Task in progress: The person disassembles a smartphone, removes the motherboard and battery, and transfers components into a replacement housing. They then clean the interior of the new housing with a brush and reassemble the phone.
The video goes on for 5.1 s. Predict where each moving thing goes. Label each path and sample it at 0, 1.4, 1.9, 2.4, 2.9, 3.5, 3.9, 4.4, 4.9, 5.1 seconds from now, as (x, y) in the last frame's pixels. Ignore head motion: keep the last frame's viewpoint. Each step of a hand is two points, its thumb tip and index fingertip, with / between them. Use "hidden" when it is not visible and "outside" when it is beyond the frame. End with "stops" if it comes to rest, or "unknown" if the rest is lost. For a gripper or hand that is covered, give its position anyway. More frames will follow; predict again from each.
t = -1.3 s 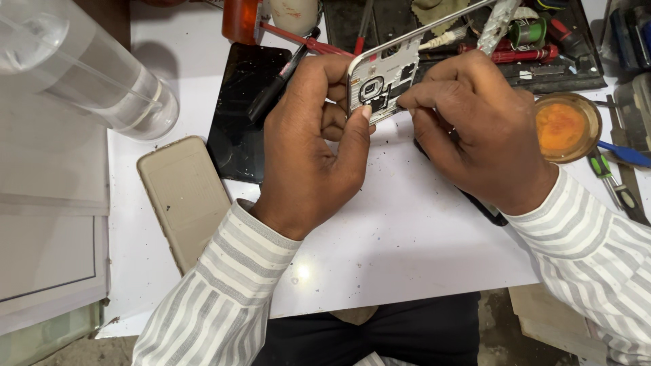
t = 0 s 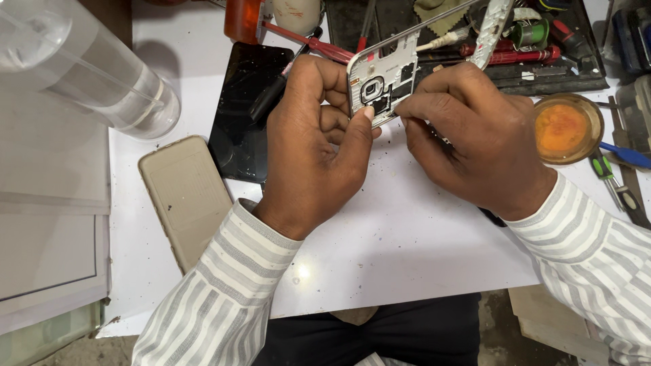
silver phone housing frame: (427, 58) (423, 69) (426, 72) (414, 80) (395, 104) (395, 120) (390, 123) (421, 145) stops
left hand: (369, 108)/(352, 84) (369, 110)/(354, 91) (372, 115)/(357, 95) (370, 115)/(353, 90) (343, 109)/(352, 65) (344, 109)/(358, 81) (355, 99)/(364, 79) (396, 96)/(376, 100) (398, 103)/(375, 97) (398, 101)/(376, 92)
right hand: (408, 115)/(407, 104) (404, 130)/(393, 122) (403, 130)/(398, 121) (397, 134)/(394, 120) (412, 136)/(405, 112) (442, 128)/(410, 115) (417, 154)/(398, 131) (440, 138)/(416, 124) (440, 130)/(415, 126) (432, 130)/(408, 127)

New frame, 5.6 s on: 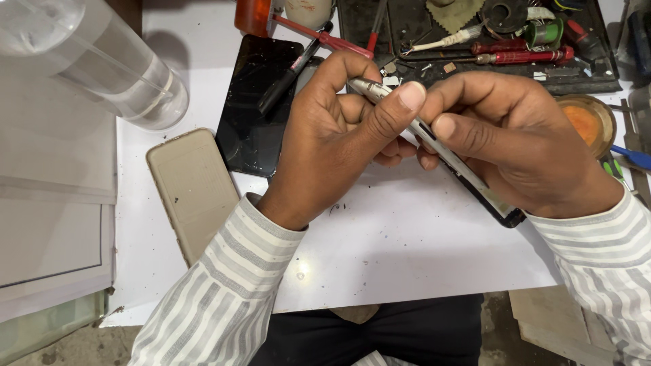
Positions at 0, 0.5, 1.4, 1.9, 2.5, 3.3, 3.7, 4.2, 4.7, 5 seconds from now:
silver phone housing frame: (433, 141) (429, 135) (424, 89) (423, 76) (429, 78) (433, 80) (433, 77) (431, 81) (432, 63) (401, 36)
left hand: (408, 95)/(388, 90) (407, 93)/(388, 96) (393, 106)/(383, 38) (378, 105)/(376, 45) (381, 120)/(378, 25) (384, 127)/(389, 28) (388, 122)/(385, 28) (386, 125)/(391, 35) (373, 107)/(351, 19) (350, 82)/(339, 43)
right hand: (445, 124)/(423, 121) (440, 140)/(425, 127) (416, 138)/(417, 116) (414, 127)/(411, 106) (405, 121)/(408, 105) (408, 122)/(421, 115) (409, 118)/(420, 110) (411, 128)/(420, 121) (440, 101)/(458, 99) (450, 100)/(457, 92)

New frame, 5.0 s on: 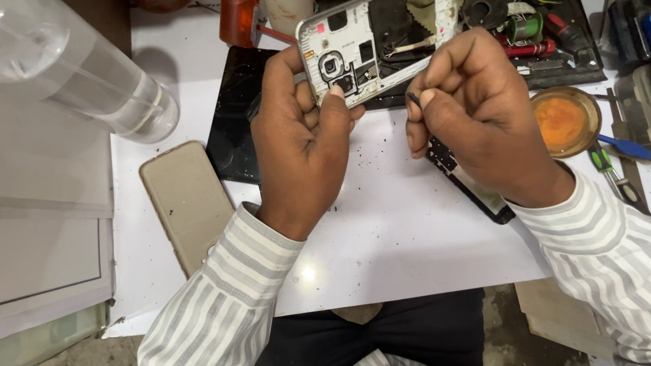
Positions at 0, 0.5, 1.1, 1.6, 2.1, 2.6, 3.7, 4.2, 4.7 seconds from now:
silver phone housing frame: (380, 43) (371, 39) (377, 33) (387, 45) (401, 51) (401, 53) (402, 53) (407, 53) (412, 55)
small black side button: (415, 100) (410, 100) (406, 100) (404, 98) (402, 105) (398, 105) (397, 106) (398, 110) (394, 111)
left hand: (335, 89)/(322, 52) (329, 85)/(316, 53) (333, 83)/(322, 61) (345, 101)/(315, 28) (387, 121)/(383, 121) (390, 119)/(385, 118) (389, 120)/(389, 115) (390, 122)/(387, 119) (384, 124)/(383, 113)
right hand: (432, 101)/(438, 93) (424, 97)/(409, 99) (419, 107)/(408, 85) (423, 95)/(409, 86) (420, 99)/(416, 80) (411, 105)/(412, 91) (411, 103)/(403, 92) (415, 105)/(407, 102) (411, 109)/(409, 104)

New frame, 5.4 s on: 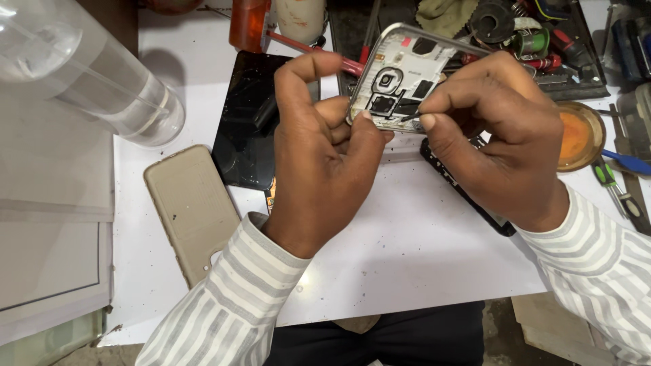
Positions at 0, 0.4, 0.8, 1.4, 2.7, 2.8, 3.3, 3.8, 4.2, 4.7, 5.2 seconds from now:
silver phone housing frame: (432, 81) (447, 78) (447, 77) (441, 81) (436, 69) (435, 70) (431, 67) (399, 52) (401, 53) (406, 59) (410, 81)
black phone chassis with motherboard: (466, 191) (466, 191) (466, 191) (466, 191) (466, 191) (466, 191) (466, 191) (466, 191) (466, 191) (495, 187) (522, 209)
left hand: (367, 115)/(344, 78) (380, 123)/(381, 116) (382, 122)/(379, 115) (377, 123)/(375, 118) (363, 110)/(363, 103) (363, 110)/(363, 103) (374, 118)/(369, 108) (346, 88)/(348, 97) (344, 87)/(347, 93) (344, 86)/(349, 93) (346, 94)/(357, 85)
right hand: (427, 115)/(433, 107) (424, 111)/(427, 106) (423, 117)/(422, 106) (418, 121)/(417, 110) (411, 119)/(411, 110) (409, 122)/(407, 112) (407, 119)/(411, 108) (462, 100)/(472, 72) (483, 209)/(512, 141) (477, 211)/(501, 152) (530, 228)/(493, 168)

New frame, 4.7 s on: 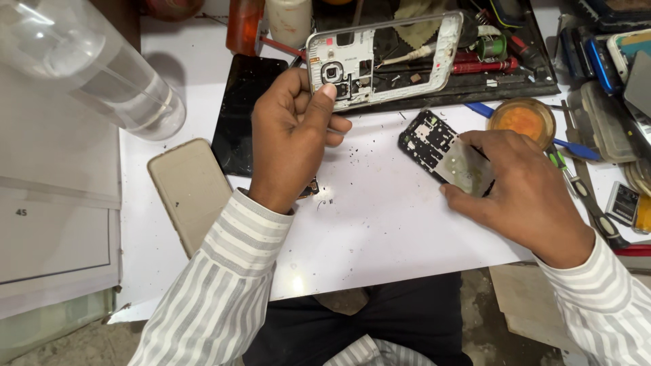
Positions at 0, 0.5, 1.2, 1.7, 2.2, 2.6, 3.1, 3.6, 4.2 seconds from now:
silver phone housing frame: (382, 61) (387, 79) (389, 168) (370, 143) (396, 171) (392, 165) (393, 168) (395, 164) (389, 160)
black phone chassis with motherboard: (451, 159) (465, 172) (509, 125) (504, 125) (499, 133) (457, 157) (416, 152) (407, 152) (398, 152)
left hand: (331, 83)/(335, 90) (334, 90)/(342, 83) (340, 160)/(348, 147) (324, 129)/(334, 121) (351, 134)/(363, 144) (346, 131)/(359, 146) (343, 131)/(359, 145) (344, 131)/(362, 145) (353, 144)/(361, 140)
right hand: (449, 192)/(468, 141) (489, 201)/(461, 155) (562, 132)/(477, 126) (559, 131)/(472, 124) (552, 142)/(469, 127) (478, 197)/(464, 153) (415, 205)/(435, 148) (403, 203)/(427, 150) (390, 206)/(416, 152)

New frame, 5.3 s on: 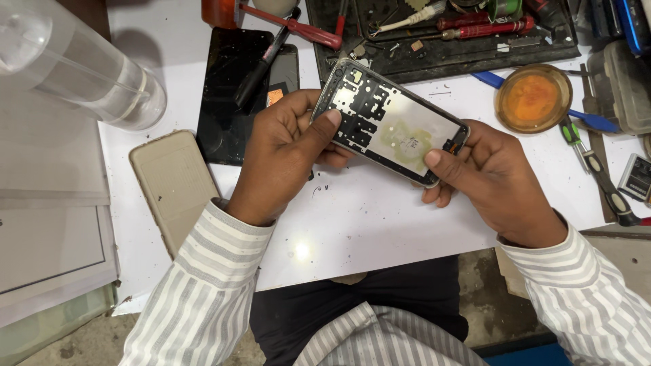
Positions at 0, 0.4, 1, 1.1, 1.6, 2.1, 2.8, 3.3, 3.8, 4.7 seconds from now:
silver phone housing frame: (390, 124) (396, 174) (392, 170) (392, 168) (393, 156) (386, 146) (389, 170) (385, 145) (376, 132) (340, 82)
black phone chassis with motherboard: (394, 125) (398, 176) (394, 172) (394, 170) (394, 158) (387, 148) (390, 172) (386, 147) (377, 134) (342, 82)
left hand: (334, 112)/(345, 105) (360, 146)/(369, 136) (357, 141)/(365, 136) (355, 138)/(364, 130) (352, 133)/(363, 120) (356, 136)/(357, 117) (352, 126)/(362, 130) (337, 107)/(348, 109) (350, 129)/(342, 108) (305, 91)/(285, 82)
right hand: (433, 155)/(431, 153) (410, 108)/(400, 85) (446, 70)/(440, 85) (447, 71)/(454, 92) (411, 126)/(400, 134) (395, 122)/(396, 135) (378, 117)/(381, 126) (383, 110)/(383, 127) (384, 110)/(386, 126) (382, 119)/(382, 120)

